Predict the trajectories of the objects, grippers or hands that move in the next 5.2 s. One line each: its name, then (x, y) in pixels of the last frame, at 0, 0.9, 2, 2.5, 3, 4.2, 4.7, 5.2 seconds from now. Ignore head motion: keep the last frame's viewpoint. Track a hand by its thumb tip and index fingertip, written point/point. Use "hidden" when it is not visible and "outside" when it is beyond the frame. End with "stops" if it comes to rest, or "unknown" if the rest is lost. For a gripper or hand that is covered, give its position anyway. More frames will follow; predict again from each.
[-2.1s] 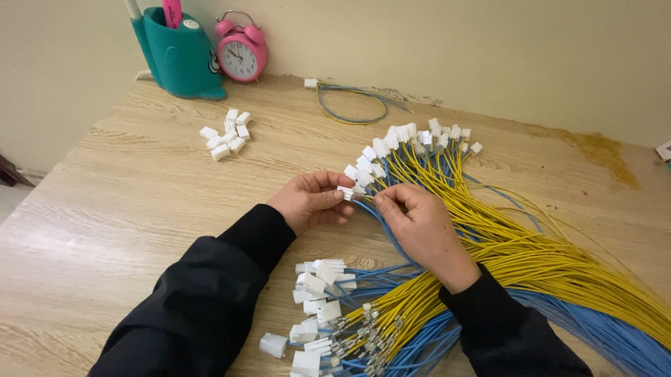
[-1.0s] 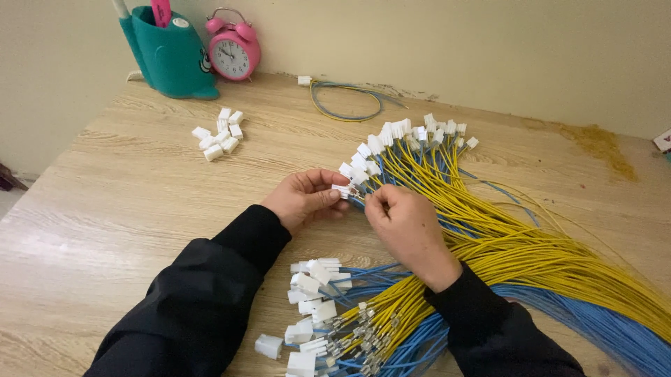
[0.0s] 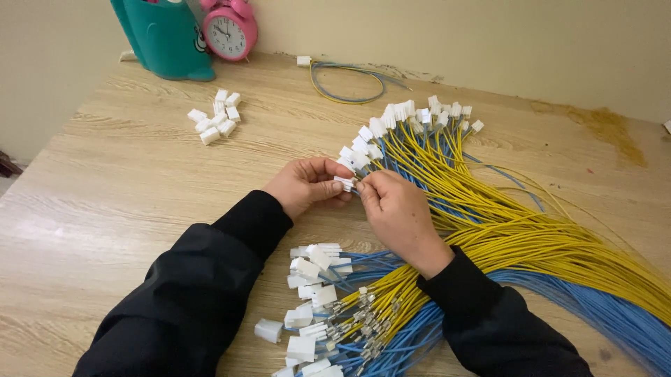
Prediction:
white connector with blue wire: hidden hidden (328, 170) (335, 171) (338, 175) (337, 175) (343, 168) (340, 167)
yellow wire with metal terminal: hidden hidden hidden hidden (379, 284) (373, 256) (359, 182) (361, 178)
left hand: (344, 187)/(350, 174) (346, 179)/(349, 164) (317, 146)/(349, 166) (338, 165)/(346, 166) (341, 167)/(344, 162) (343, 170)/(345, 164) (337, 159)/(340, 157) (335, 160)/(341, 158)
right hand: (362, 182)/(362, 192) (374, 243)/(360, 238) (386, 208)/(389, 212) (388, 254)/(387, 250) (378, 286)/(386, 280) (386, 255)/(385, 261) (366, 191)/(362, 192) (369, 182)/(370, 181)

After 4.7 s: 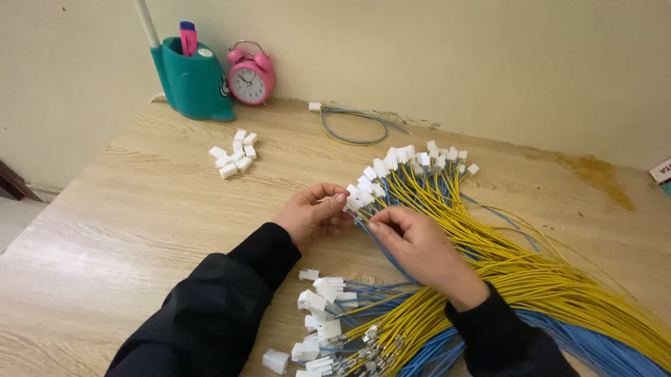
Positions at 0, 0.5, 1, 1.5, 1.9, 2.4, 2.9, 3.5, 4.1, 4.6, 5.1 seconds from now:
white connector with blue wire: (350, 204) (347, 204) (346, 206) (351, 208) (351, 209) (353, 213) (350, 208) (337, 212) (337, 212) hidden hidden
white connector with blue wire: (308, 274) (308, 274) (308, 274) (308, 274) (308, 274) (308, 274) (308, 274) hidden hidden (326, 227) (330, 210)
left hand: (345, 196)/(347, 194) (343, 197)/(348, 195) (342, 197)/(347, 196) (349, 201)/(350, 200) (349, 203)/(350, 202) (349, 207)/(349, 204) (350, 203)/(348, 197) (357, 255)/(358, 249) (348, 269)/(345, 266) (341, 238)/(344, 225) (343, 213)/(344, 202)
right hand: (372, 227)/(368, 228) (375, 219)/(376, 218) (374, 220)/(374, 217) (368, 221)/(371, 223) (367, 219)/(366, 222) (365, 219)/(362, 222) (374, 266)/(364, 264) (384, 284)/(390, 281) (382, 266)/(387, 274) (378, 257)/(371, 262) (368, 305)/(377, 300)

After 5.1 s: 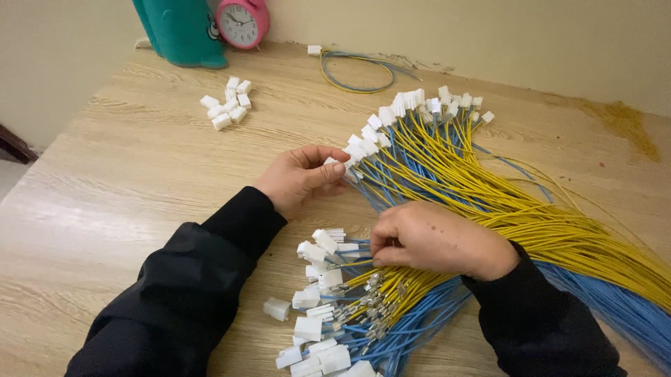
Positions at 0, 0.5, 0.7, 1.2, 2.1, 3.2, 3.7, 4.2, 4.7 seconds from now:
white connector with blue wire: (333, 164) (339, 167) (341, 168) (343, 168) (350, 174) (344, 165) hidden hidden hidden
yellow wire with metal terminal: (367, 262) (363, 179) (360, 176) (367, 176) (365, 177) (369, 179) hidden hidden hidden
white connector with blue wire: hidden hidden hidden hidden hidden (335, 234) (323, 197) (334, 186) (337, 176)
left hand: (347, 168)/(348, 157) (341, 167)/(347, 153) (340, 168)/(347, 155) (342, 169)/(349, 157) (350, 177)/(353, 164) (347, 175)/(349, 157) (342, 163)/(348, 162) (336, 205)/(355, 177) (337, 181)/(344, 171)
right hand: (373, 261)/(383, 256) (376, 186)/(370, 187) (368, 178)/(364, 175) (380, 174)/(375, 184) (370, 180)/(368, 187) (377, 239)/(385, 236) (384, 212)/(387, 207) (394, 197)/(371, 186) (390, 207)/(384, 202)

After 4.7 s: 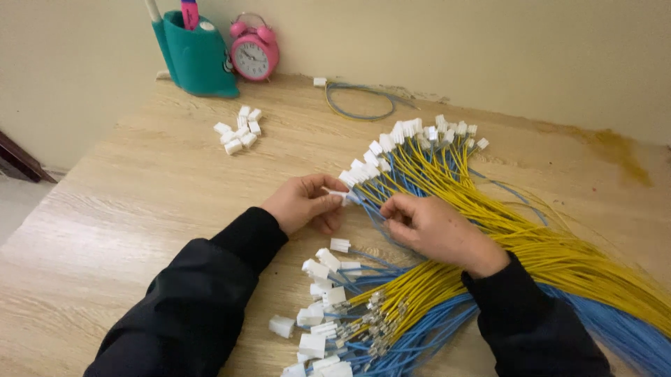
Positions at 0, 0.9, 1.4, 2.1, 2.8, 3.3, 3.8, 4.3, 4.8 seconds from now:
yellow wire with metal terminal: hidden hidden (364, 296) (361, 218) (368, 200) stops
left hand: (339, 200)/(346, 191) (345, 188)/(349, 174) (346, 192)/(349, 178) (346, 193)/(347, 181) (341, 193)/(346, 185) stops
right hand: (389, 225)/(383, 221) (370, 285)/(375, 285) (365, 295)/(371, 291) (375, 223)/(373, 227) (378, 204)/(375, 203) (378, 205)/(376, 208) (375, 204)/(378, 209) (375, 207)/(377, 214) (375, 203)/(376, 208)

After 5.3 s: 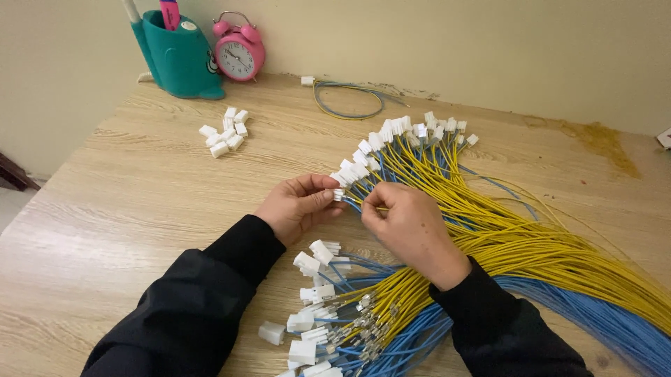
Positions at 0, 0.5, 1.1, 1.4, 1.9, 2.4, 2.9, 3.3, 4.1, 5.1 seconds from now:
white connector with blue wire: (331, 248) (331, 248) (331, 248) (331, 248) (331, 248) (331, 248) (331, 248) (350, 217) (346, 202) (346, 202)
yellow wire with metal terminal: hidden hidden hidden hidden (353, 286) (341, 231) (340, 229) (347, 223) (362, 209) (364, 210)
left hand: (335, 195)/(337, 187) (339, 199)/(341, 190) (339, 196)/(343, 182) (337, 190)/(339, 185) (339, 197)/(339, 189) (333, 204)/(341, 196) (328, 204)/(342, 196) (348, 212)/(352, 199) (338, 197)/(345, 195) (339, 196)/(346, 195)
right hand: (368, 206)/(368, 212) (361, 204)/(361, 210) (363, 205)/(357, 197) (387, 271)/(390, 272) (352, 287)/(361, 289) (344, 248)/(343, 243) (338, 253)/(340, 243) (353, 224)/(351, 217) (371, 210)/(369, 212) (373, 214)/(374, 215)

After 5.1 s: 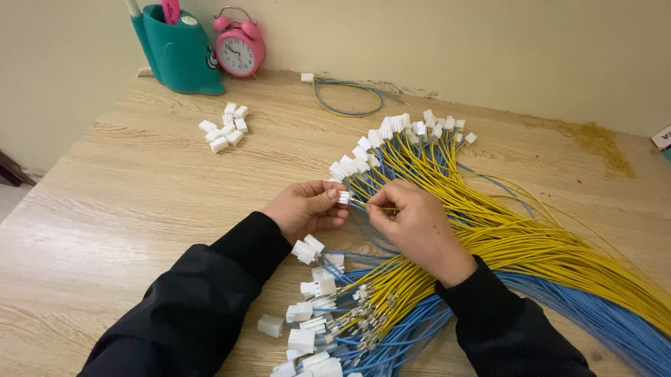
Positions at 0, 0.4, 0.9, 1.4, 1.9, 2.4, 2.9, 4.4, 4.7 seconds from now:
white connector with blue wire: (345, 197) (348, 200) (350, 204) (351, 198) (349, 194) (350, 196) (357, 182) stops
white connector with blue wire: hidden hidden hidden hidden hidden (322, 223) (336, 190) stops
yellow wire with metal terminal: hidden hidden hidden hidden (344, 239) (346, 224) (363, 190) (358, 198) (358, 197)
left hand: (337, 191)/(345, 191) (343, 195)/(346, 193) (345, 198)/(348, 195) (346, 190)/(346, 191) (345, 193)/(341, 185) (341, 189)/(344, 190) (334, 175)/(348, 185) (332, 194)/(332, 182) (331, 193)/(331, 181)
right hand: (371, 208)/(372, 210) (365, 206)/(368, 214) (361, 206)/(360, 211) (362, 276)/(368, 273) (363, 242)/(360, 248) (357, 239)/(361, 238) (366, 195)/(363, 196) (371, 199)/(369, 207) (369, 200)/(369, 209)

